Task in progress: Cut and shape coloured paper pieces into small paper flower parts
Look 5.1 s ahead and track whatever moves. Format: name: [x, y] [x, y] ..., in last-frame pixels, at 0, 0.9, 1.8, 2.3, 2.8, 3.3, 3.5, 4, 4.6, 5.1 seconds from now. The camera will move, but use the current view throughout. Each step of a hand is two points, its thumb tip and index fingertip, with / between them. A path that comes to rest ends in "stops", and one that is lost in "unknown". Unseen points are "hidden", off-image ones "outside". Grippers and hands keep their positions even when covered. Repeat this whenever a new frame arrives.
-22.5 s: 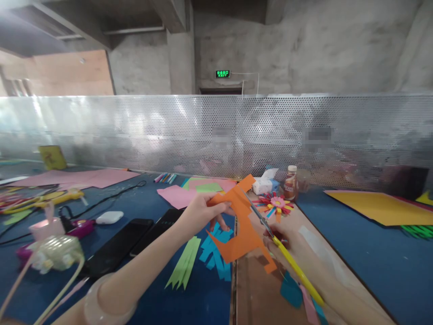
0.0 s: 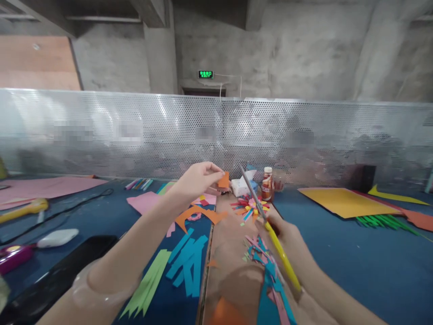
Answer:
red and yellow handled scissors: [262, 215] [307, 232] stops
small orange paper piece: [223, 181] [222, 230] [234, 249] [231, 244] [235, 252] [233, 250] [235, 251] [233, 252] stops
left hand: [227, 173]/[224, 176] [227, 231]/[225, 233] [236, 241]/[244, 246] [235, 239]/[243, 237] [237, 250]/[243, 254] [233, 256]/[238, 245] [231, 255]/[240, 247] [237, 258]/[235, 262] [234, 260]/[232, 269] [234, 256]/[237, 272]
right hand: [258, 225]/[260, 229] [313, 209]/[315, 214] [244, 246]/[234, 245] [242, 262]/[232, 242] [239, 246]/[235, 245] [236, 249]/[229, 250] [236, 249]/[234, 253] stops

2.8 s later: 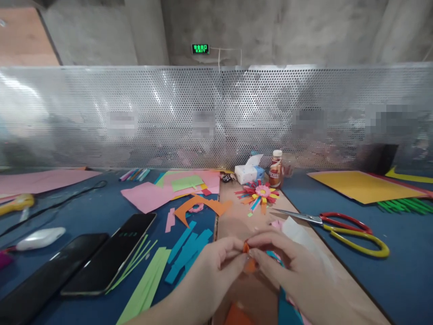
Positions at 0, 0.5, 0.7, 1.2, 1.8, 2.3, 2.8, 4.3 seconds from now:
left hand: [252, 253]/[258, 256] [247, 260]/[251, 245] [244, 259]/[254, 247] [251, 261]/[249, 267] [248, 263]/[245, 274] [248, 258]/[251, 276] [247, 256]/[251, 277] [251, 254]/[246, 265]
right hand: [254, 247]/[247, 245] [249, 252]/[241, 252] [250, 251]/[247, 255] [249, 251]/[249, 258] [246, 251]/[248, 257] [247, 250]/[250, 255] [248, 249]/[251, 257] [250, 247]/[252, 258]

